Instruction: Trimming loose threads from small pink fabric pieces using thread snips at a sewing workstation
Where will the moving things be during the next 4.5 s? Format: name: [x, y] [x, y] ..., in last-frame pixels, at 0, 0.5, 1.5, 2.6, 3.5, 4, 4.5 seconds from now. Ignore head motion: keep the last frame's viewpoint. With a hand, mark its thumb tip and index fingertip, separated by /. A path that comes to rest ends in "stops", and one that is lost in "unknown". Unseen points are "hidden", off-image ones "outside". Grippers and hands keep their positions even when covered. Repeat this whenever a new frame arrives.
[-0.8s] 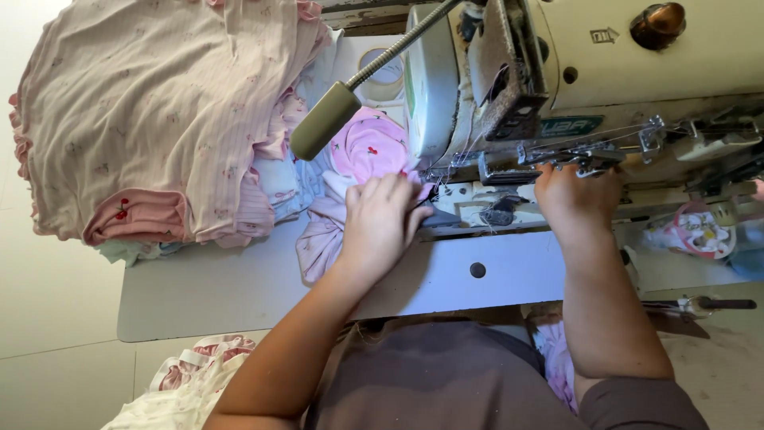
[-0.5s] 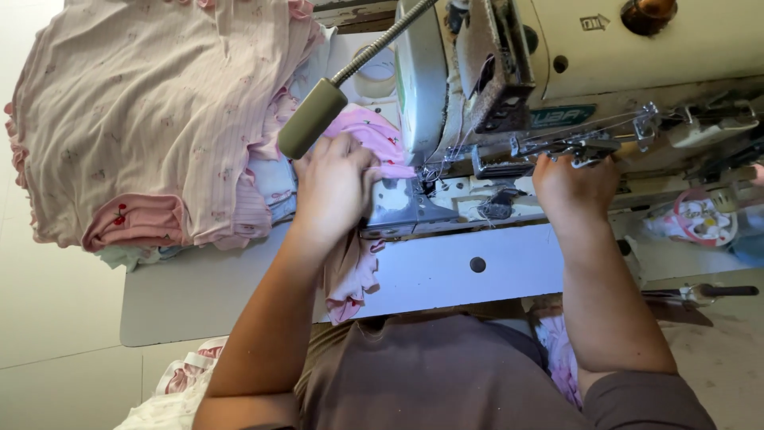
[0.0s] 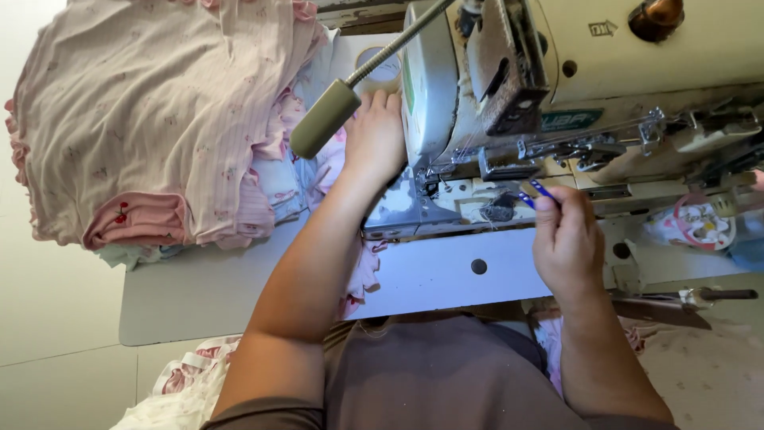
pink cherry-print garment: [341, 197] [331, 217] [343, 221] [367, 251] [487, 319] outside outside
blue thread snips: [532, 193] [455, 214] [417, 274] hidden [559, 158] stops
left hand: [398, 126]/[399, 110] [394, 195]/[397, 194] [388, 249]/[382, 257] [313, 228]/[337, 200] [551, 332]/[552, 300] outside outside
right hand: [540, 203]/[553, 193] [457, 230]/[472, 205] [400, 254]/[398, 248] [559, 162]/[563, 169] [562, 289]/[549, 268] outside outside

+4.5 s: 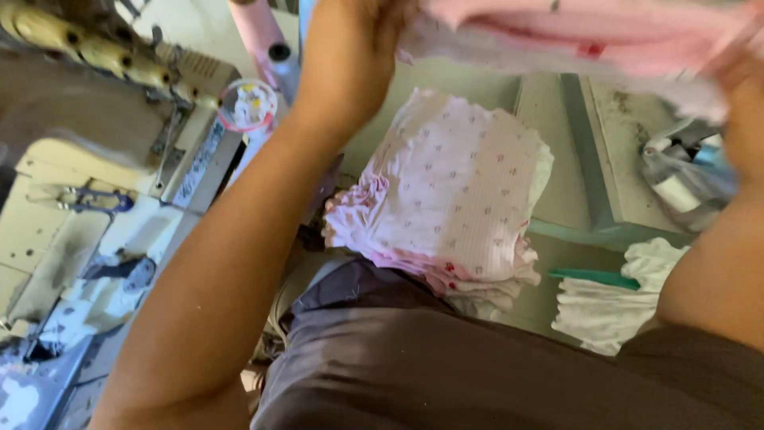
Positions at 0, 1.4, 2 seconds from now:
left hand: [393, 30]/[406, 32] outside outside
right hand: [694, 92]/[727, 98] outside outside

